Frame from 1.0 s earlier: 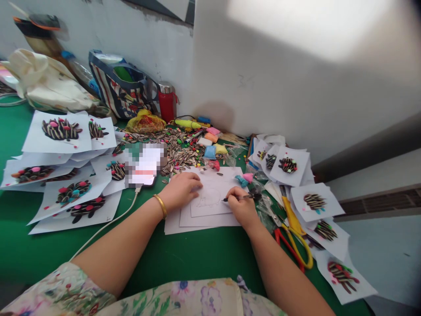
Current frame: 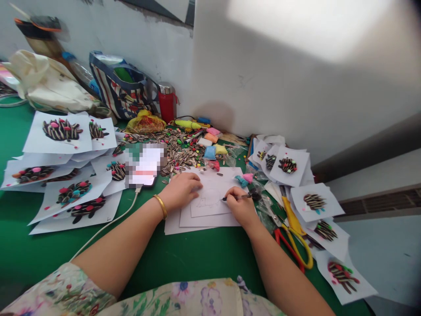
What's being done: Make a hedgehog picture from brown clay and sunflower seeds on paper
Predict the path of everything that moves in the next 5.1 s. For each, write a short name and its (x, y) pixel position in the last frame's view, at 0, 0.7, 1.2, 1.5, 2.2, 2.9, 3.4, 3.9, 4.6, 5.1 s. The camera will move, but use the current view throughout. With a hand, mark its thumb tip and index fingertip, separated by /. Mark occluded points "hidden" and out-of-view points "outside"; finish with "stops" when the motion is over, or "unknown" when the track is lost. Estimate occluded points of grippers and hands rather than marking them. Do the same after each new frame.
black marker pen: (238, 197) (238, 196) (240, 196) (238, 197) (237, 196) (231, 199) (228, 202) (223, 203) stops
right hand: (230, 197)/(226, 199) (230, 196)/(226, 199) (232, 195)/(228, 197) (230, 196)/(226, 199) (230, 196)/(226, 198) (220, 196)/(217, 192) (219, 196)/(215, 193) (212, 200)/(207, 198) stops

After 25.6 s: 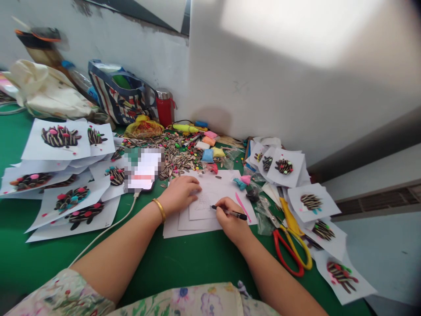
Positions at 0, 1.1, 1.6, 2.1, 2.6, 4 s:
black marker pen: (230, 212) (231, 211) (232, 207) (228, 202) (228, 202) (230, 204)
right hand: (219, 209)/(216, 209) (220, 208)/(217, 208) (220, 202)/(218, 201) (217, 199)/(214, 196) (217, 198)/(214, 196) (220, 202)/(216, 202)

